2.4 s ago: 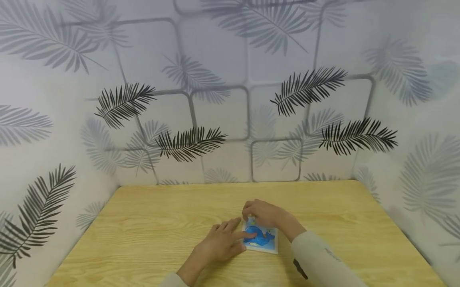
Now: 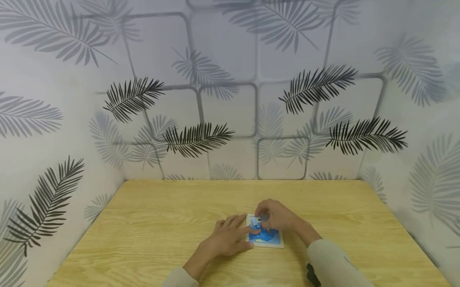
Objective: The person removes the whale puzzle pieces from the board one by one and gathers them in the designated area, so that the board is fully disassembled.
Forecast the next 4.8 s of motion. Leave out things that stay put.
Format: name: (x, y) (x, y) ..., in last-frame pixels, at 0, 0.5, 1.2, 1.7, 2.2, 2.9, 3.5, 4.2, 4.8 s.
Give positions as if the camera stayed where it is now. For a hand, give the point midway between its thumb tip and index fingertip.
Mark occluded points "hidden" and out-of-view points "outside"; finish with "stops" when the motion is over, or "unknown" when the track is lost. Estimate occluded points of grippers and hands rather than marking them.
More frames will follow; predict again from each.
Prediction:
light blue corner puzzle piece: (257, 221) (269, 216) (291, 221) stops
right hand: (257, 215) (270, 210) (288, 215) (290, 216) (290, 215) (290, 216) (290, 215) (288, 210) (263, 209)

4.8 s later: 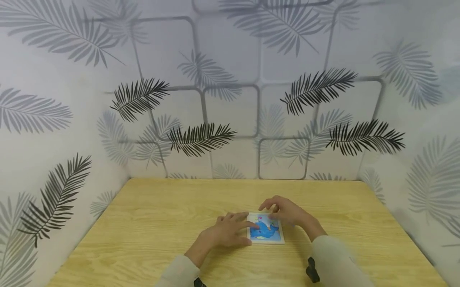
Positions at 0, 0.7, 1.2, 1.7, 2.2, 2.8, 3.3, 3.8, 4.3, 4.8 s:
puzzle piece with pink spot: (263, 218) (264, 217) (264, 218) (265, 218) (281, 213) (304, 215) (311, 219) stops
right hand: (264, 207) (263, 212) (262, 215) (263, 215) (279, 208) (300, 209) (308, 214) (306, 215) (299, 207) (281, 209)

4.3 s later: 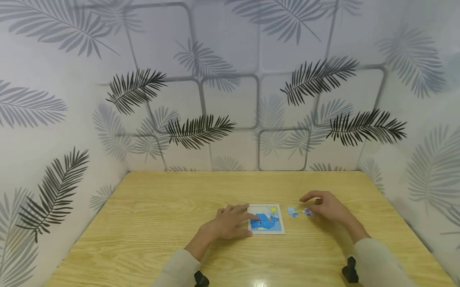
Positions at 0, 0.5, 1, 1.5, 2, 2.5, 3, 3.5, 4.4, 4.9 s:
puzzle piece with yellow star: (274, 210) (274, 210) (274, 210) (274, 210) (276, 210) (278, 208) (288, 204) (302, 201) (325, 206) (326, 211)
right hand: (299, 199) (281, 201) (269, 207) (269, 208) (270, 207) (275, 201) (285, 198) (297, 195) (318, 200) (319, 205)

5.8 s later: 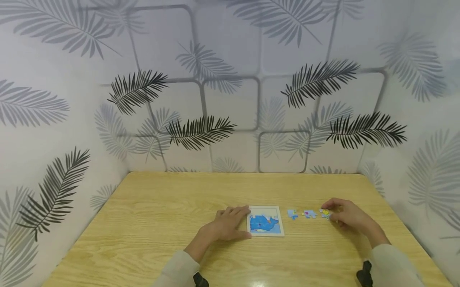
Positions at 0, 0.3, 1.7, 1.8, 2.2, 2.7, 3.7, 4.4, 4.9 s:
right hand: (319, 208) (318, 205) (268, 202) (265, 203) (257, 209) (254, 214) stops

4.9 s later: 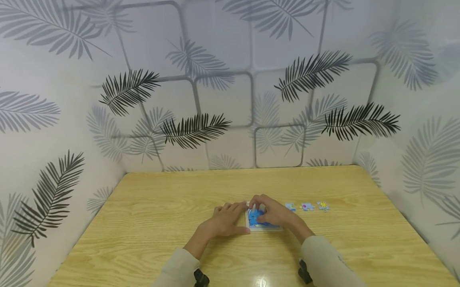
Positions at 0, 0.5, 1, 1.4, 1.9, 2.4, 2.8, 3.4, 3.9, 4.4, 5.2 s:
blue whale head puzzle piece: (254, 214) (255, 214) (255, 214) (255, 214) (279, 210) (297, 221) (294, 222) (294, 224) hidden hidden hidden
right hand: (253, 208) (252, 209) (252, 208) (252, 210) (275, 205) (292, 215) (290, 216) (278, 206) (263, 207) stops

